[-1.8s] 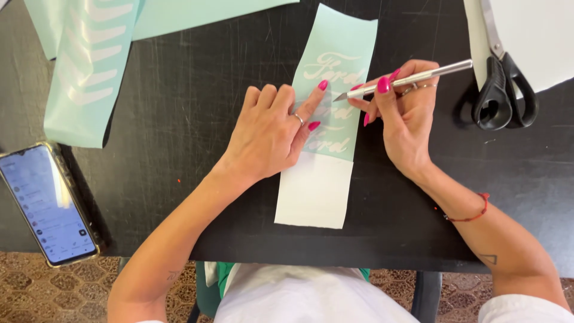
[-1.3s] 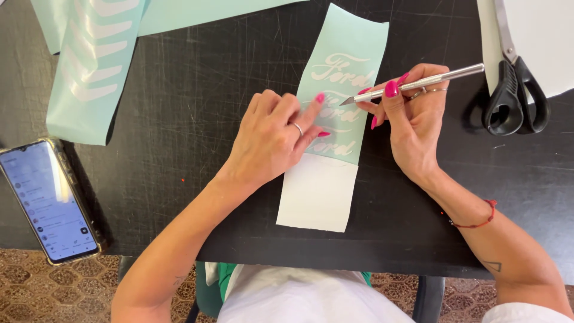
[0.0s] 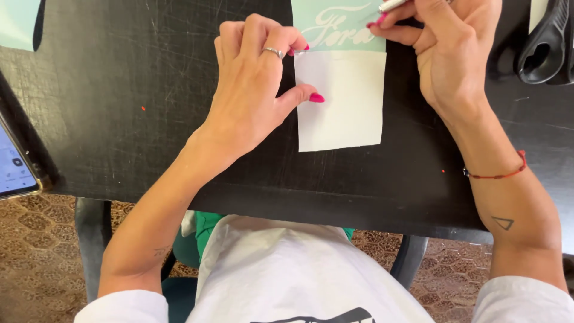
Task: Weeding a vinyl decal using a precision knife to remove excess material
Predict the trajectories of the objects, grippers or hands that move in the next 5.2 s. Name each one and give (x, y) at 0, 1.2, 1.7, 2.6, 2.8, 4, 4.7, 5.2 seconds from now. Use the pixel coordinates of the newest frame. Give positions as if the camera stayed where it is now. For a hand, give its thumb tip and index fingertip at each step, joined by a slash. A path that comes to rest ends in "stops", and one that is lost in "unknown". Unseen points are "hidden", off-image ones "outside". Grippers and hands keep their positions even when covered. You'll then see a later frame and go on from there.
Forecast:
silver precision knife: (395, 4) (511, 21) (487, 72) (455, 148) (478, 152) (290, 236) (291, 216) (332, 200)
mint green Ford decal sheet: (339, 22) (323, 42) (326, 56) (328, 61) (349, 66) (198, 76) (193, 67) (260, 52)
left hand: (316, 94)/(297, 47) (353, 114)/(354, 36) (346, 189)/(336, 160) (322, 117)/(395, 33) (332, 122)/(384, 27) (151, 230)/(122, 156) (157, 214)/(124, 143) (211, 175)/(192, 105)
right hand: outside/(409, 3) (493, 16)/(507, 4) (492, 69)/(470, 66) (417, 139)/(443, 135) (421, 131)/(468, 140) (245, 207)/(288, 206) (248, 188)/(291, 197) (288, 167)/(331, 189)

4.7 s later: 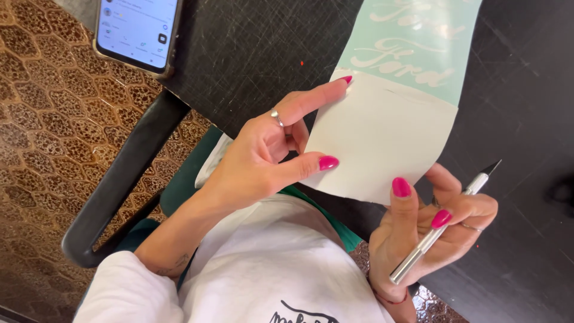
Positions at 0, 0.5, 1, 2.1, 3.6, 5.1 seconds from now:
silver precision knife: (444, 224) (461, 227) (533, 240) (457, 163) (420, 160) (461, 194)
mint green Ford decal sheet: (402, 63) (445, 82) (429, 93) (395, 121) (404, 105) (401, 113)
left hand: (330, 164)/(343, 91) (368, 155)/(389, 92) (367, 133)/(402, 72) (351, 185)/(369, 177) (357, 170)/(364, 159) (361, 165)/(370, 158)
right hand: (403, 183)/(450, 209) (424, 182)/(464, 218) (565, 260)/(535, 221) (441, 143)/(418, 136) (398, 145)/(396, 146) (430, 182)/(436, 183)

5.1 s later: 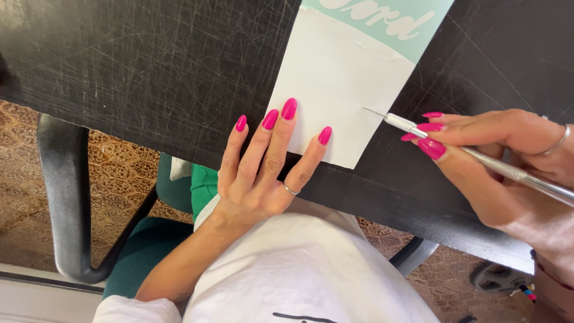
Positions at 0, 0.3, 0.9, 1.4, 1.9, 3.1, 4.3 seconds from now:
silver precision knife: (480, 156) (499, 170) (499, 194) outside outside outside (541, 147)
mint green Ford decal sheet: (359, 40) (359, 38) outside outside outside outside (433, 7)
left hand: (321, 138)/(325, 130) (321, 137)/(325, 131) (370, 258)/(428, 250) (468, 115)/outside (487, 74)/(564, 25) (469, 65)/(570, 27) (518, 26)/(565, 10)
right hand: (429, 141)/(438, 143) (447, 152)/(453, 156) (455, 213)/(462, 156) outside outside outside (530, 115)/(535, 132)

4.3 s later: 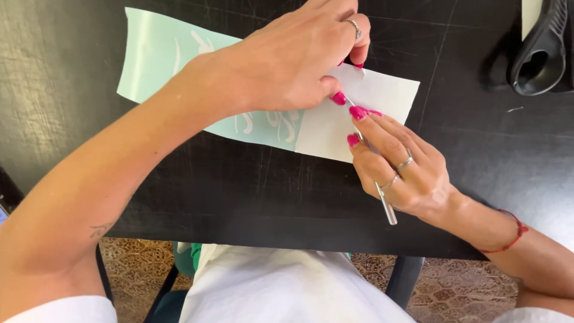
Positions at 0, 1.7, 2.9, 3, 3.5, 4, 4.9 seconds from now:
silver precision knife: (372, 159) (369, 166) (369, 163) (368, 160) (365, 156) (370, 157) (445, 14)
mint green Ford decal sheet: (269, 90) (277, 113) (274, 101) (272, 99) (270, 98) (270, 98) (257, 94)
right hand: (356, 139)/(361, 150) (355, 128)/(359, 140) (356, 132)/(360, 147) (355, 132)/(359, 146) (355, 129)/(358, 145) (359, 137)/(359, 143) (385, 43)/(422, 24)

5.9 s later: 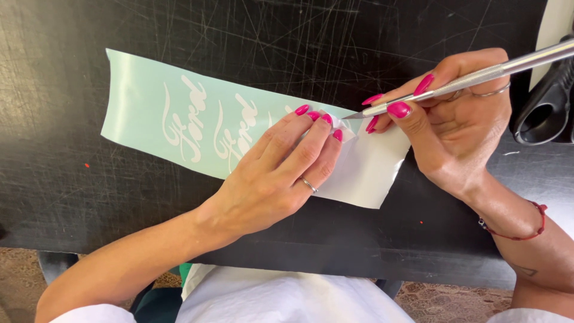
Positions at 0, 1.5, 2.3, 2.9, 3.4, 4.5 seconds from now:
silver precision knife: (462, 83) (462, 84) (454, 91) (429, 107) (432, 105) (453, 103)
mint green Ford decal sheet: (256, 132) (256, 137) (262, 148) (252, 143) (252, 143) (258, 143)
left hand: (318, 138)/(337, 135) (278, 134)/(336, 124) (318, 184)/(311, 192) (317, 178)/(307, 180) (318, 178)/(306, 179) (327, 183)/(335, 183)
right hand: (396, 97)/(438, 85) (387, 97)/(404, 115) (388, 102)/(396, 124) (373, 115)/(407, 110) (376, 111)/(409, 107) (380, 112)/(419, 109)

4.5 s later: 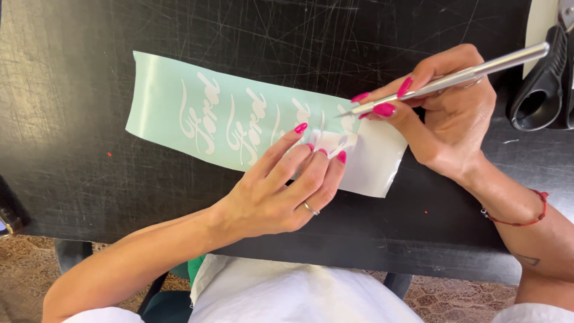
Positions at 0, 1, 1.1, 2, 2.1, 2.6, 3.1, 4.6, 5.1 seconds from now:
silver precision knife: (444, 82) (363, 198) (362, 196) (362, 201) (362, 203) (368, 209) (366, 209) (352, 214) (324, 204)
mint green Ford decal sheet: (265, 127) (268, 136) (267, 135) (268, 143) (269, 144) (276, 150) (279, 153) (283, 148) (254, 118)
left hand: (329, 163)/(337, 161) (325, 118)/(372, 91) (327, 117)/(372, 90) (324, 127)/(370, 80) (334, 123)/(359, 91) (331, 128)/(360, 113) (351, 141)/(356, 143) (305, 167)/(361, 145) (286, 133)/(343, 110)
right hand: (377, 95)/(413, 90) (360, 177)/(360, 195) (359, 174)/(359, 193) (357, 182)/(356, 192) (358, 184)/(358, 196) (359, 193)/(360, 199) (356, 194)/(356, 197) (344, 191)/(343, 196) (316, 188)/(315, 188)

